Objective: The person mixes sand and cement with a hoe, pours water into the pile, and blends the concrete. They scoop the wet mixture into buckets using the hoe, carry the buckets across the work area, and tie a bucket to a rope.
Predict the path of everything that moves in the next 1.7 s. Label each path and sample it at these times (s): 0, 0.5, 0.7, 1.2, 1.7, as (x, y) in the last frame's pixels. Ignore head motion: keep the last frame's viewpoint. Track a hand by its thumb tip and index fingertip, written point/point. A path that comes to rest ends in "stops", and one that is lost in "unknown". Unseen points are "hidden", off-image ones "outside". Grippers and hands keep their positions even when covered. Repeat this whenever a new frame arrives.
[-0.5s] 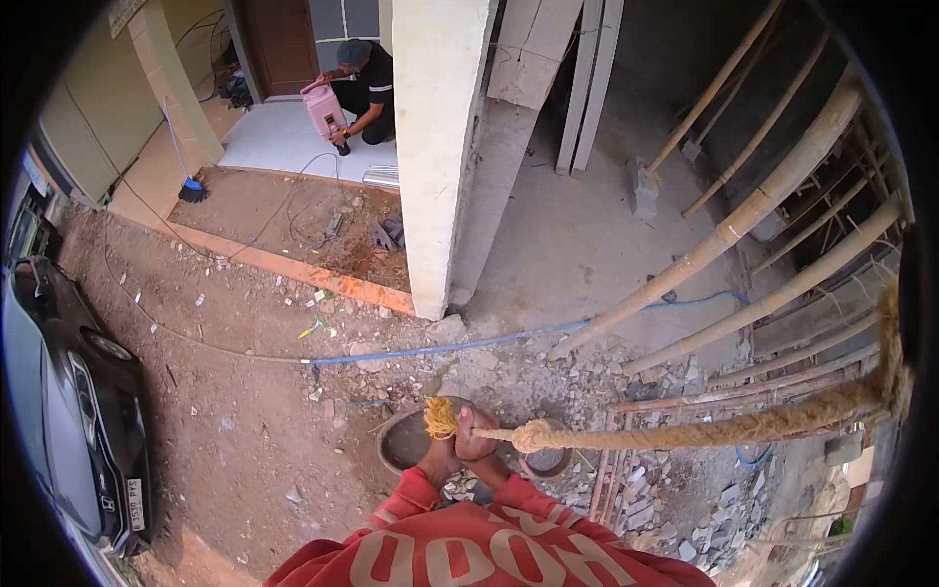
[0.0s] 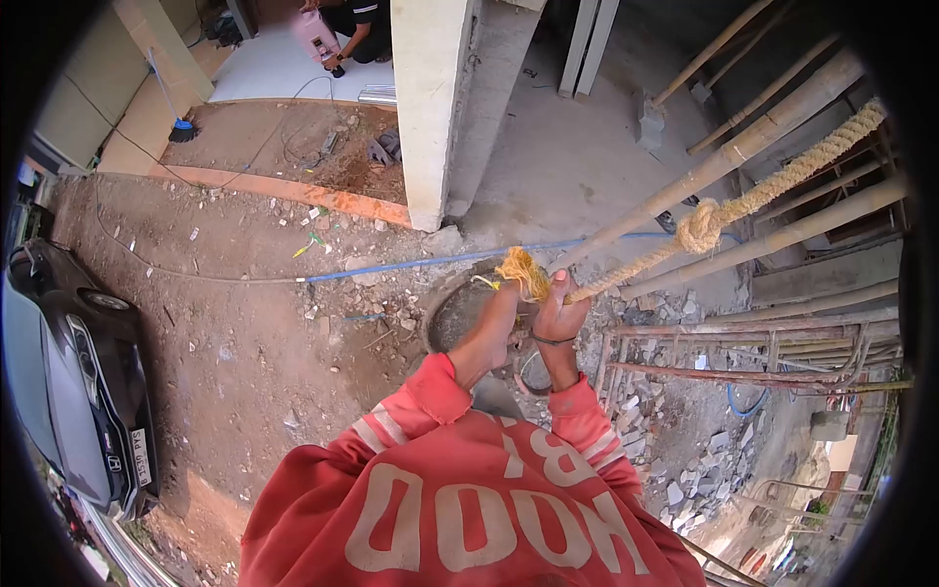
knotted yellow rope: (700, 227) (718, 314) (723, 297) (620, 306) (726, 268)
left hand: (519, 284)/(533, 292) (581, 281)/(582, 296) (584, 295)/(579, 302) (547, 316)/(543, 320) (573, 328)/(551, 285)
right hand: (561, 271)/(551, 294) (629, 305)/(607, 307) (641, 306)/(618, 309) (614, 309)/(601, 309) (658, 293)/(632, 290)

